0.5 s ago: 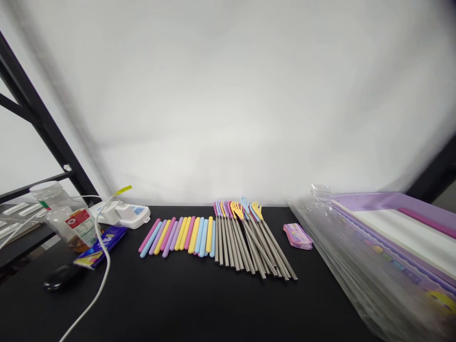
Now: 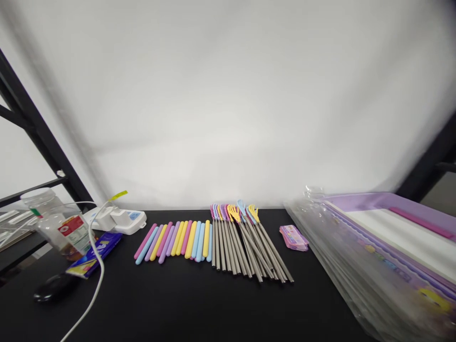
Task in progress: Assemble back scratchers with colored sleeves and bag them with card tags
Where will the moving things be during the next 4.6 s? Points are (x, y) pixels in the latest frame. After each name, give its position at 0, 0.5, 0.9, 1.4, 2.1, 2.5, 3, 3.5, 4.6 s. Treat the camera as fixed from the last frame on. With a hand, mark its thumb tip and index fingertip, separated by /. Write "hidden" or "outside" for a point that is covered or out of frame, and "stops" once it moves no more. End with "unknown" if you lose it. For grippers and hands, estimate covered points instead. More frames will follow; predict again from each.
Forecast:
metal back scratcher with yellow claw: (271, 245) (271, 245) (271, 245) (277, 236) (272, 226) (278, 211) (298, 225) (300, 227) (268, 230)
yellow handle sleeve: (206, 239) (206, 239) (206, 239) (207, 242) (216, 233) (228, 235) (228, 241) (231, 248) (216, 233)

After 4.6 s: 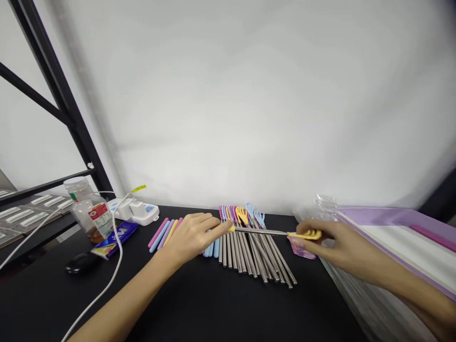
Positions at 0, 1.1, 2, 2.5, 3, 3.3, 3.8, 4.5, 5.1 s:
metal back scratcher with yellow claw: (274, 233) (268, 245) (272, 243) (273, 243) (276, 229) (275, 234) (265, 221) (313, 203) (303, 211)
yellow handle sleeve: (225, 229) (227, 236) (236, 238) (234, 239) (234, 232) (233, 238) (226, 228) (296, 240) (293, 235)
left hand: (222, 227)/(231, 222) (238, 240)/(230, 243) (243, 242)/(236, 245) (247, 244)/(239, 252) (236, 235)/(242, 226) (238, 243)/(244, 239) (236, 232)/(239, 225) (247, 246)/(249, 247) (255, 245)/(255, 253)
right hand: (296, 240)/(300, 244) (271, 244)/(275, 251) (271, 248)/(284, 254) (266, 248)/(280, 250) (287, 217)/(279, 219) (286, 227)/(283, 233) (288, 202)/(283, 207) (306, 146)/(316, 161) (295, 159)/(312, 183)

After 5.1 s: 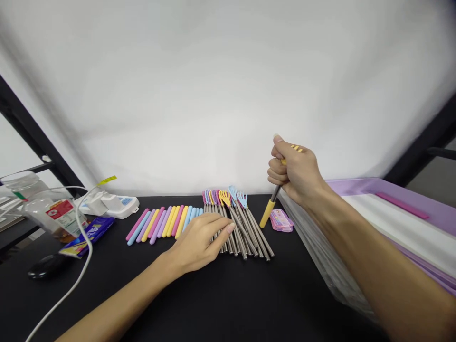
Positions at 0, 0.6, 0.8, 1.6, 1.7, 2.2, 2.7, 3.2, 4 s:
metal back scratcher with yellow claw: (277, 189) (277, 192) (275, 190) (281, 189) (281, 189) (277, 188) (257, 191) (246, 214) (254, 199)
yellow handle sleeve: (266, 214) (268, 215) (267, 214) (269, 214) (270, 214) (268, 211) (219, 197) (215, 212) (224, 208)
left hand: (232, 228)/(234, 234) (257, 227)/(262, 221) (259, 235)/(262, 227) (255, 236)/(259, 230) (257, 235)/(260, 229) (262, 225)/(266, 211) (212, 203)/(217, 197) (220, 218)/(213, 210) (238, 202)/(228, 217)
right hand: (270, 134)/(287, 159) (261, 142)/(280, 163) (259, 143)/(278, 165) (272, 142)/(287, 161) (272, 143)/(287, 162) (270, 134)/(288, 159) (299, 159)/(277, 152) (239, 216)/(253, 229) (248, 196)/(251, 202)

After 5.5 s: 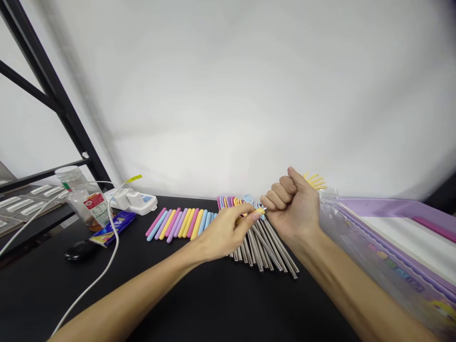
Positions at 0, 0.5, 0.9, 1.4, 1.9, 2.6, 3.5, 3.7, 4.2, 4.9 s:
metal back scratcher with yellow claw: (282, 199) (273, 197) (276, 201) (273, 207) (261, 185) (277, 205) (273, 200) (273, 200) (270, 204) (258, 226)
yellow handle sleeve: (251, 215) (247, 208) (252, 214) (250, 220) (239, 203) (245, 221) (245, 220) (245, 220) (237, 217) (215, 223)
left hand: (264, 215)/(249, 228) (258, 209)/(252, 215) (260, 213)/(251, 224) (266, 214)/(256, 230) (247, 203)/(248, 207) (268, 222)/(253, 230) (272, 228)/(248, 235) (274, 228)/(248, 236) (244, 219)/(245, 219) (222, 224)/(234, 222)
right hand: (286, 168)/(297, 197) (297, 165)/(301, 184) (276, 171)/(300, 193) (274, 178)/(299, 197) (352, 162)/(289, 163) (347, 162)/(269, 159) (336, 165)/(264, 161) (330, 165)/(265, 161) (301, 171)/(290, 181) (275, 227)/(268, 226)

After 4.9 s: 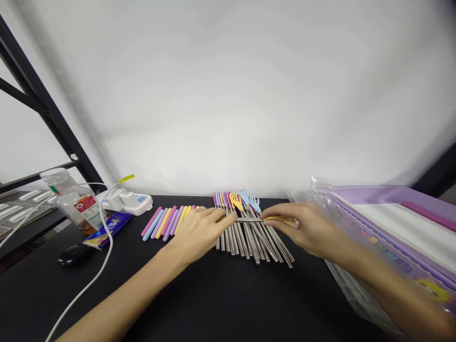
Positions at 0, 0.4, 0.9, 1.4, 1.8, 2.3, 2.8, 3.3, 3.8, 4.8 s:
metal back scratcher with yellow claw: (253, 219) (252, 206) (251, 194) (246, 189) (256, 194) (254, 180) (254, 196) (247, 197) (249, 193) (252, 184)
yellow handle sleeve: (210, 219) (191, 202) (146, 193) (99, 181) (118, 195) (131, 178) (180, 194) (182, 199) (159, 185) hidden
left hand: (218, 220)/(230, 217) (224, 206)/(235, 202) (217, 200)/(206, 194) (197, 182)/(185, 187) (226, 192)/(218, 197) (205, 172)/(198, 185) (222, 187)/(210, 201) (230, 191)/(220, 201) (208, 182)/(198, 193) (168, 175)/(166, 184)
right hand: (270, 219)/(263, 219) (265, 211)/(269, 214) (280, 197)/(305, 207) (305, 188)/(330, 202) (285, 183)/(304, 198) (293, 175)/(311, 191) (270, 192)/(280, 201) (264, 192)/(278, 203) (278, 190)/(289, 201) (303, 183)/(320, 194)

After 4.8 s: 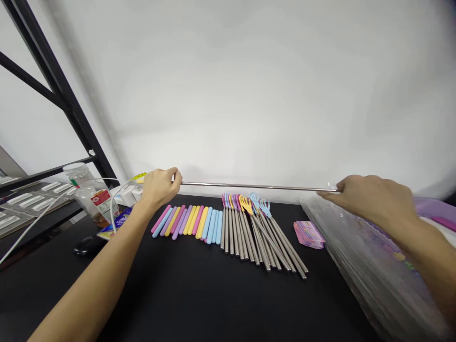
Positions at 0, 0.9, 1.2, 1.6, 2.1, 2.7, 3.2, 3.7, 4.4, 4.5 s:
metal back scratcher with yellow claw: (264, 187) (272, 194) (286, 200) (274, 198) (264, 189) (264, 199) (282, 199) (250, 203) (265, 220) (267, 221)
yellow handle sleeve: hidden hidden (187, 186) (174, 192) (158, 180) (179, 197) (250, 195) (205, 205) hidden hidden
left hand: (178, 174)/(176, 183) (221, 186)/(218, 189) (220, 181)/(217, 183) (234, 189)/(229, 190) (216, 178)/(211, 185) (242, 192)/(233, 202) (242, 189)/(232, 201) (254, 204)/(247, 204) (266, 223)/(261, 223) (268, 224)/(263, 224)
right hand: (318, 189)/(337, 202) (287, 193)/(302, 203) (279, 194)/(293, 203) (267, 194)/(278, 203) (287, 189)/(298, 199) (276, 194)/(285, 202) (268, 198)/(275, 202) (271, 205)/(277, 206) (355, 228)/(372, 230) (355, 227)/(371, 230)

